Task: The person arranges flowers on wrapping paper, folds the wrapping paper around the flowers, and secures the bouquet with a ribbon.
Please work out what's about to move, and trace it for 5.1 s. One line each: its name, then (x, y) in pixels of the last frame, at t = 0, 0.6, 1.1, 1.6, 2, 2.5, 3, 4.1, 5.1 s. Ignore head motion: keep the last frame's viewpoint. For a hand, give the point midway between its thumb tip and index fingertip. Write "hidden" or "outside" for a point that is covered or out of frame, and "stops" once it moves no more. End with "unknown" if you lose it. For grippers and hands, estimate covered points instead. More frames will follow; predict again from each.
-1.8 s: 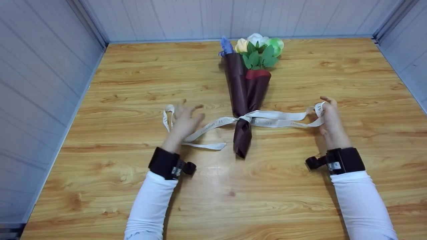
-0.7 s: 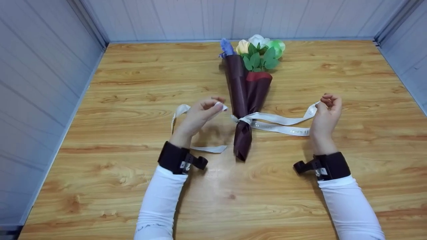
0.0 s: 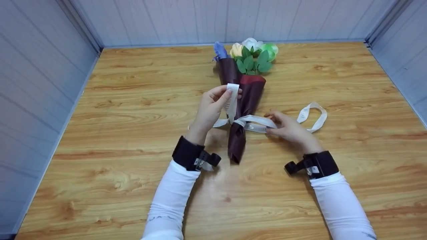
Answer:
left hand: (233, 89) (231, 88) (233, 91) (235, 93) (238, 95) (239, 96) (241, 99) (234, 97) (229, 113)
right hand: (264, 121) (296, 131) (302, 93) (249, 84) (240, 102) (238, 95) (247, 93) (246, 97) (247, 97)

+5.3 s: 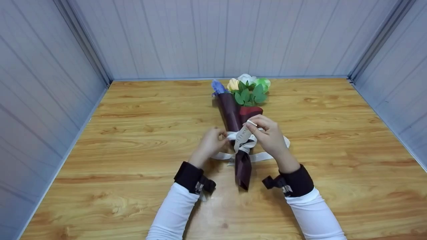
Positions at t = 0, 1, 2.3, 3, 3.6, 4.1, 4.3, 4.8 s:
white printed ribbon: (244, 143) (242, 143) (242, 145) (239, 149) (244, 157) (238, 153) (236, 154) (234, 153)
left hand: (226, 137) (215, 111) (243, 133) (267, 178) (249, 135) (242, 129) stops
right hand: (243, 124) (253, 118) (253, 120) (254, 127) (250, 128) (243, 131) (235, 148) (235, 145)

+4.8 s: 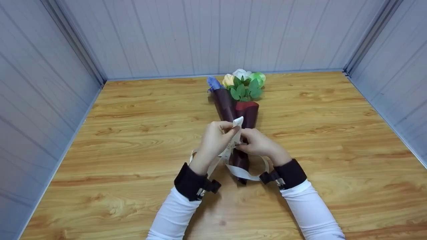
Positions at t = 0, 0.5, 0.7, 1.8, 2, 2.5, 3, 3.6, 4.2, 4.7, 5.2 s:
white printed ribbon: (231, 149) (230, 150) (231, 150) (244, 144) (243, 143) (246, 140) (246, 142) (243, 149) stops
left hand: (237, 128) (237, 129) (236, 128) (237, 128) (235, 127) (229, 126) (227, 127) (227, 128) (229, 126) (218, 127) (200, 138)
right hand: (232, 141) (234, 145) (232, 146) (248, 126) (245, 124) (257, 116) (256, 120) (249, 132) (249, 137) (262, 125) (272, 123)

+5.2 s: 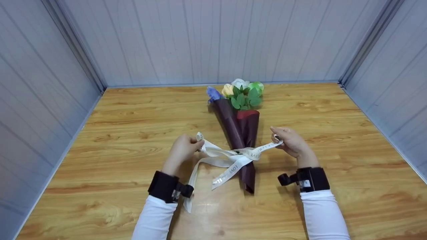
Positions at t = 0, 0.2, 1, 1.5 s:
white printed ribbon: (244, 155) (242, 154) (239, 153) (233, 152)
left hand: (199, 145) (199, 147) (194, 147) (191, 150)
right hand: (271, 132) (275, 132) (274, 137) (277, 143)

